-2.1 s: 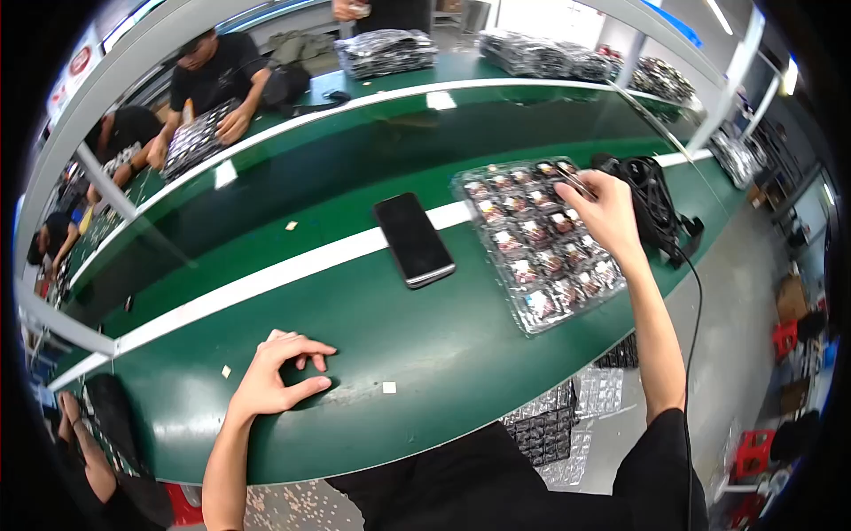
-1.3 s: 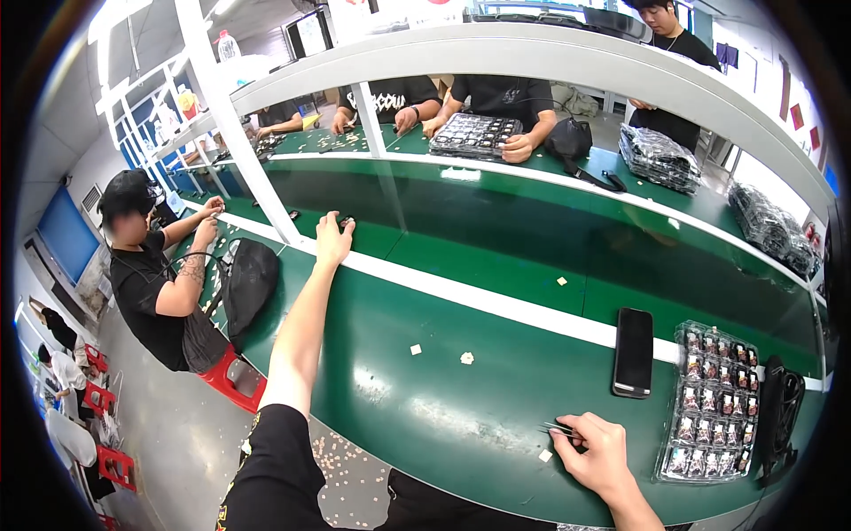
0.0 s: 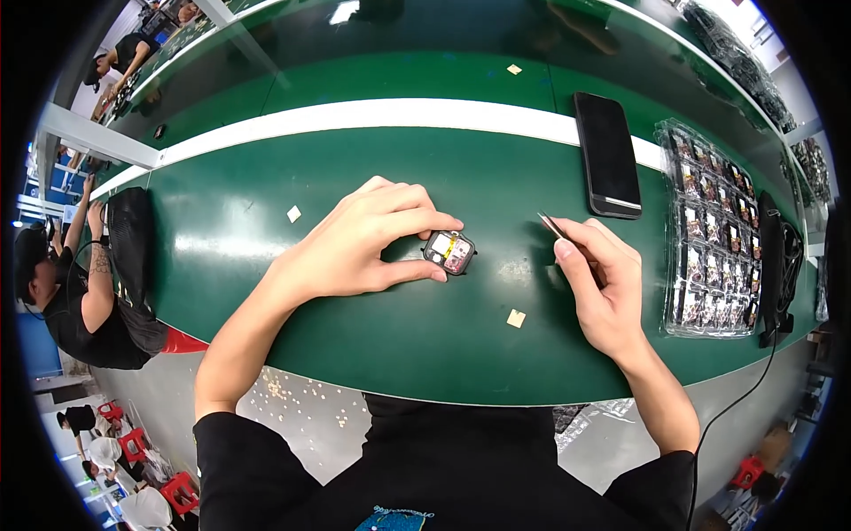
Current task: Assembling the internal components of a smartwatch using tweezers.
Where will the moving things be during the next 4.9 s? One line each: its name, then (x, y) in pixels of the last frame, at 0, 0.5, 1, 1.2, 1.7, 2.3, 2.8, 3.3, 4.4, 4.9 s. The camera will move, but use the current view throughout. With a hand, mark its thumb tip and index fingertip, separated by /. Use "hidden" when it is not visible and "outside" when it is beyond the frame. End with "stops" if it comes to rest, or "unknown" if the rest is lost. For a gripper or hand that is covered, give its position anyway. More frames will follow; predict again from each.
metal tweezers: (558, 232) (516, 265) (510, 268) (510, 269) (510, 266) (506, 263) (507, 269) (506, 271) stops
open black smartwatch case: (449, 251) (455, 257) (458, 259) (458, 259) (466, 256) (459, 259) (458, 263) (458, 264) (466, 267) (476, 270)
left hand: (432, 282)/(459, 228) (442, 290)/(462, 240) (439, 298)/(459, 235) (437, 298)/(459, 235) (434, 292)/(454, 230) (431, 301)/(445, 235) (432, 306)/(445, 243) (436, 303)/(450, 245) (436, 300)/(450, 250) (430, 296)/(448, 247)
right hand: (557, 245)/(550, 221) (514, 271)/(510, 261) (505, 271)/(506, 271) (503, 269)/(500, 264) (509, 267)/(500, 250) (502, 268)/(495, 254) (503, 275)/(496, 261) (503, 274)/(494, 261) (506, 276)/(500, 274) (506, 282)/(503, 280)

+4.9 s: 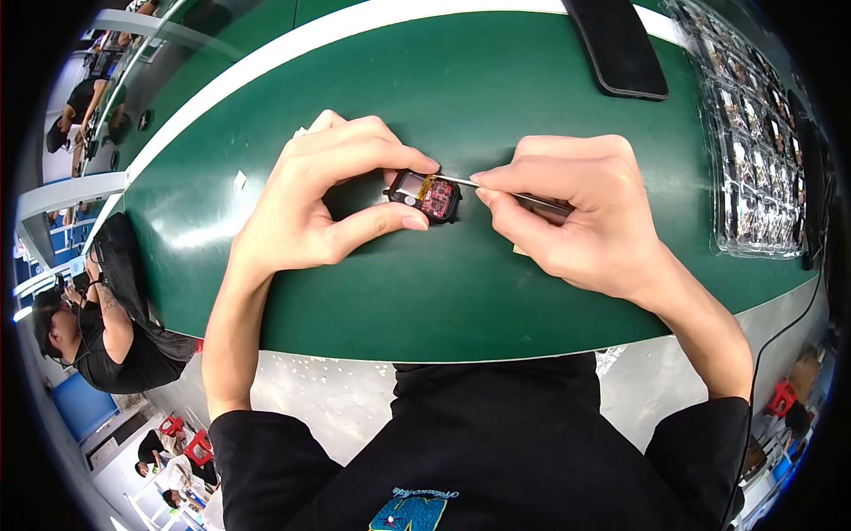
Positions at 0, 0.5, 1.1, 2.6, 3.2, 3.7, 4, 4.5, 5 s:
metal tweezers: (505, 192) (505, 192) (504, 196) (464, 169) (784, 139) (756, 132) (633, 225) (527, 59) (512, 98)
open black smartwatch case: (424, 195) (425, 198) (426, 198) (452, 192) (776, 142) (785, 138) stops
open black smartwatch case: (144, 119) (144, 119) (144, 119) (144, 119) (165, 103) (179, 93) (215, 77) (416, 114) (427, 113)
left hand: (410, 234)/(421, 167) (414, 240)/(422, 169) (416, 236)/(427, 168) (385, 190)/(415, 138) (207, 69)/(189, 63) (190, 92)/(177, 81) (240, 90)/(218, 60) (448, 151)/(462, 60) (454, 178)/(452, 81)
right hand: (504, 199)/(499, 198) (502, 200)/(497, 197) (504, 200)/(499, 193) (461, 219)/(479, 167) (766, 129)/(779, 139) (742, 126)/(750, 125) (617, 209)/(604, 184) (521, 66)/(502, 50) (506, 105)/(495, 84)

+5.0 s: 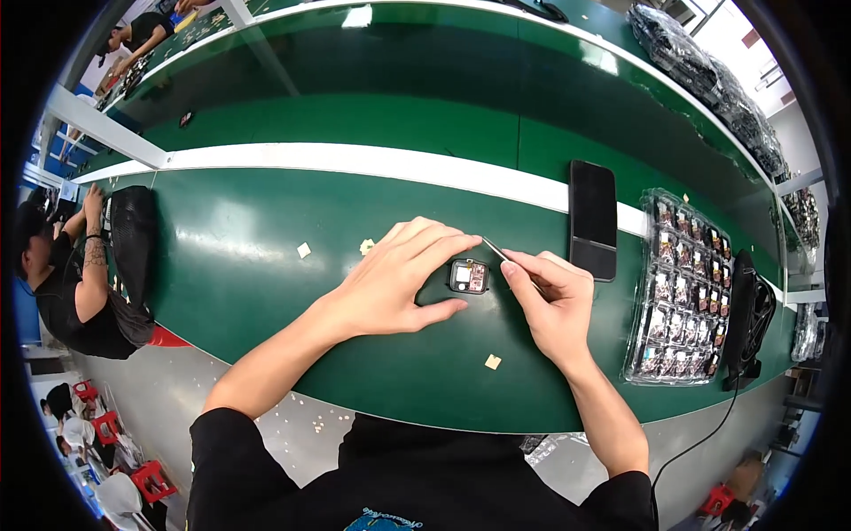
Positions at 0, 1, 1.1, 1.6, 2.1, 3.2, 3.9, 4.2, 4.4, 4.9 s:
metal tweezers: (512, 264) (505, 290) (505, 289) (505, 291) (501, 290) stops
open black smartwatch case: (468, 276) (463, 282) (464, 280) (463, 278) (455, 284) (455, 283) (457, 283) (453, 283) stops
left hand: (458, 305)/(481, 246) (444, 307)/(464, 262) (444, 307)/(465, 260) (448, 303)/(459, 261) (431, 311)/(452, 266) (432, 308)/(452, 259) (439, 308)/(454, 263) (434, 308)/(451, 263) (428, 311)/(448, 264) (424, 309)/(444, 264)
right hand: (507, 268)/(504, 252) (500, 289)/(498, 280) (502, 289)/(499, 279) (500, 293)/(498, 276) (501, 291)/(497, 281) (503, 290)/(500, 281) (498, 295)/(494, 279) (496, 293)/(491, 280) stops

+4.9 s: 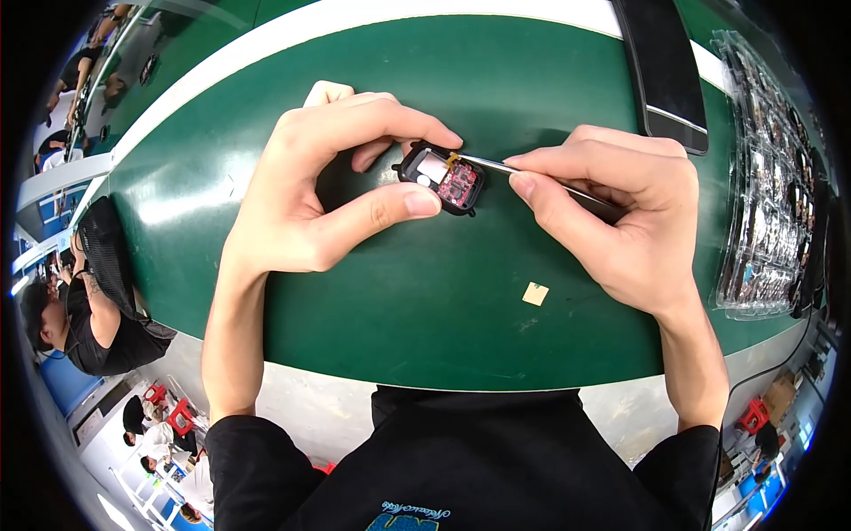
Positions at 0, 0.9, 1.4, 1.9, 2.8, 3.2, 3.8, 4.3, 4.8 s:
metal tweezers: (532, 179) (534, 180) (534, 182) (533, 187) (532, 188) (525, 190) (524, 203) (535, 194) (529, 192)
open black smartwatch case: (441, 178) (442, 178) (439, 183) (441, 186) (439, 190) (439, 191) (438, 195) (442, 183) (452, 179)
left hand: (406, 225)/(429, 143) (414, 225)/(430, 148) (411, 230)/(429, 148) (413, 231)/(433, 154) (415, 237)/(431, 153) (426, 240)/(438, 161) (428, 237)/(435, 166) (423, 233)/(437, 154) (427, 228)/(452, 145)
right hand: (528, 186)/(514, 166) (527, 185)/(515, 170) (533, 187)/(513, 174) (533, 192)/(512, 175) (532, 193)/(511, 178) (527, 196)/(507, 182) (520, 208)/(504, 195) (529, 192)/(517, 181) (520, 189)/(507, 177)

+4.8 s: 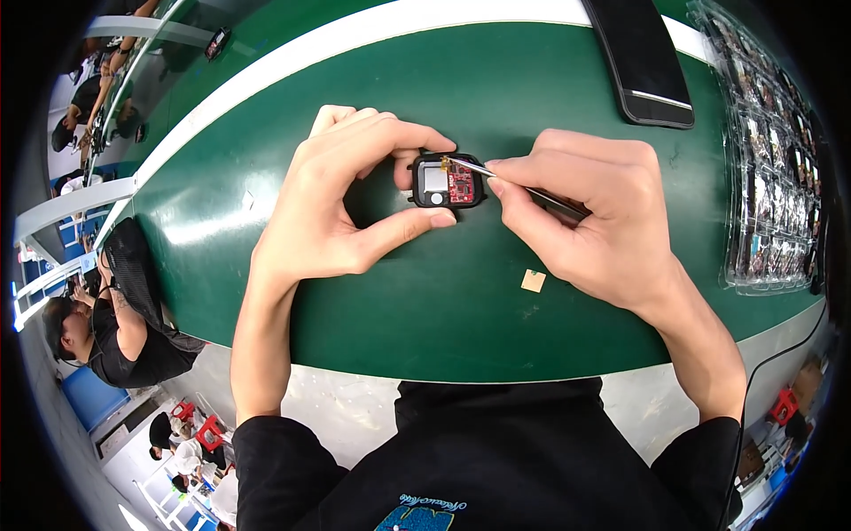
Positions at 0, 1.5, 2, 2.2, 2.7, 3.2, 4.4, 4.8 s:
metal tweezers: (516, 185) (480, 157) (494, 145) (479, 157) (749, 203) (813, 227) (556, 189) (537, 191)
open black smartwatch case: (447, 181) (474, 239) (475, 224) (471, 240) (821, 343) hidden hidden hidden
open black smartwatch case: (217, 42) (217, 42) (217, 42) (217, 42) (284, 0) (427, 77) (467, 198) (464, 194)
left hand: (429, 229)/(443, 149) outside unknown
right hand: (508, 183)/(494, 172) (483, 219)/(506, 165) (477, 207)/(497, 153) (479, 214)/(503, 160) (707, 225)/(752, 199) (798, 208)/(809, 216) (553, 194)/(542, 178) (540, 196)/(524, 181)

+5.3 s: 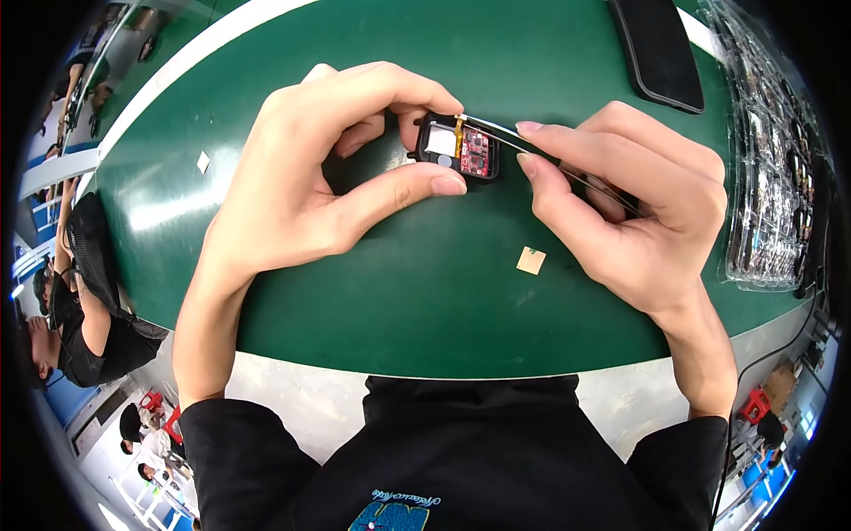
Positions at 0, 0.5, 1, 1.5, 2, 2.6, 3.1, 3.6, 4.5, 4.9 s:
metal tweezers: (545, 158) (532, 154) (533, 161) (533, 167) (542, 172) (518, 170) (596, 192) (800, 261) (639, 136) (545, 129)
open black smartwatch case: (457, 147) (440, 154) (442, 161) (445, 168) (453, 166) (466, 167) (689, 245) (800, 274) hidden hidden
open black smartwatch case: hidden (171, 16) (171, 16) (171, 16) (171, 16) (171, 16) (171, 16) outside (446, 136) (426, 140)
left hand: (422, 195)/(450, 108) (410, 203)/(436, 109) (411, 211)/(442, 120) (421, 213)/(443, 132) (413, 216)/(440, 123) (421, 215)/(479, 111) (306, 37)/outside outside (430, 175)/(427, 64) (422, 190)/(440, 103)

